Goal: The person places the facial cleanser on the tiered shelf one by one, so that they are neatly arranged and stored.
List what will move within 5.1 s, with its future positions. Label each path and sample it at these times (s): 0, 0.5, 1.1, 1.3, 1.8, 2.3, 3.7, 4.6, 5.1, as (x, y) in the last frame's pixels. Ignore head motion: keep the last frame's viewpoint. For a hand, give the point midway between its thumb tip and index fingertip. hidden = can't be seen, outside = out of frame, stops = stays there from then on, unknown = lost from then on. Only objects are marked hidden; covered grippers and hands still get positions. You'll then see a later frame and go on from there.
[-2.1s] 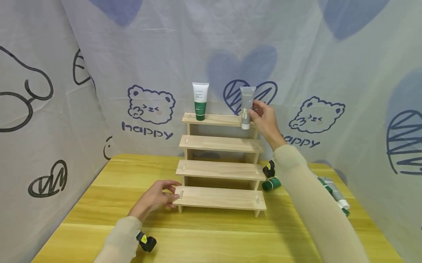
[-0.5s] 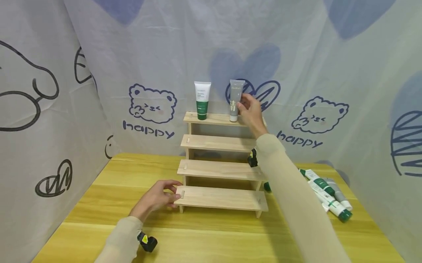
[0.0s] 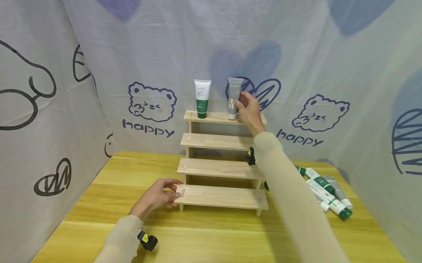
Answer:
right hand: (234, 99) (232, 99) (231, 99) (231, 100) (231, 100) (230, 100) (233, 103) (260, 128) (283, 154)

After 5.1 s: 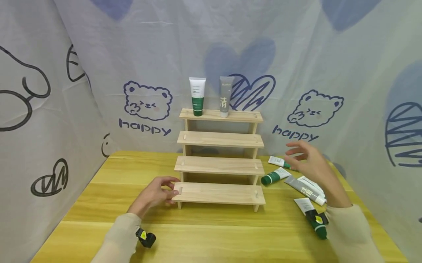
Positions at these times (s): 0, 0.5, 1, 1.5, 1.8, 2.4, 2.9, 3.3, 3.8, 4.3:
right hand: (279, 150) (292, 178) (301, 191) (308, 197) (310, 200) (309, 205) (308, 208) (306, 210) (303, 210) (302, 211)

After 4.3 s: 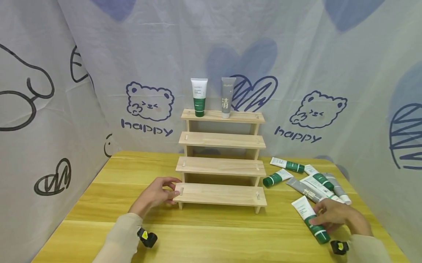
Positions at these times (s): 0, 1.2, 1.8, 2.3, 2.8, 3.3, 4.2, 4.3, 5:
white and green cleanser tube: (311, 218) (307, 213) (306, 212) (306, 210) (304, 204) (301, 196) (291, 179) (290, 176) (283, 164)
right hand: (304, 213) (301, 210) (301, 209) (300, 207) (298, 199) (296, 192) (287, 179) (285, 177) (279, 163)

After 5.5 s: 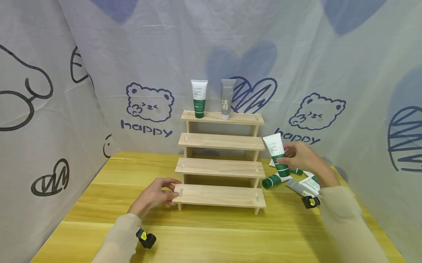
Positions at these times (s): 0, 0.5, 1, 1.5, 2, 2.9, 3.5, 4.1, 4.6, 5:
white and green cleanser tube: (278, 155) (271, 140) (270, 129) (267, 120) (265, 113) (259, 104) (254, 101) stops
right hand: (272, 156) (267, 142) (266, 132) (264, 123) (262, 117) (256, 108) (251, 105) stops

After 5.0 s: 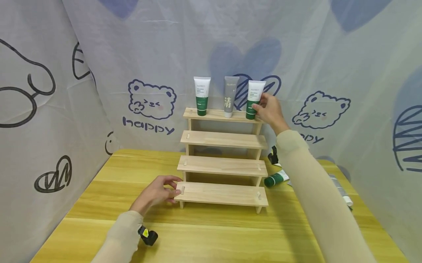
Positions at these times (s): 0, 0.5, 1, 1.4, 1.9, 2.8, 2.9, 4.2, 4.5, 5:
right hand: (251, 104) (252, 103) (252, 103) (253, 104) (253, 104) (266, 108) (269, 111) (275, 160) (276, 166) (275, 171)

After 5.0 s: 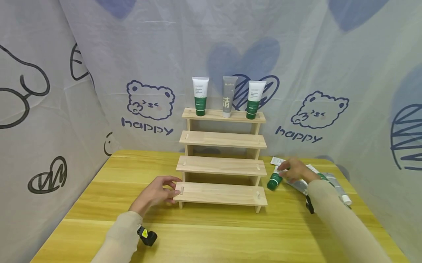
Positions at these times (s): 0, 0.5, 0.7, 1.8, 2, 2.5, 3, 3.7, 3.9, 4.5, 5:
white and green cleanser tube: (276, 178) (276, 177) (276, 178) (274, 178) (273, 178) (273, 178) (274, 177) (276, 168) (278, 166) (280, 156) (279, 148)
right hand: (275, 171) (271, 171) (272, 169) (271, 172) (269, 172) (269, 172) (270, 172) (273, 164) (274, 161) (276, 153) (276, 146)

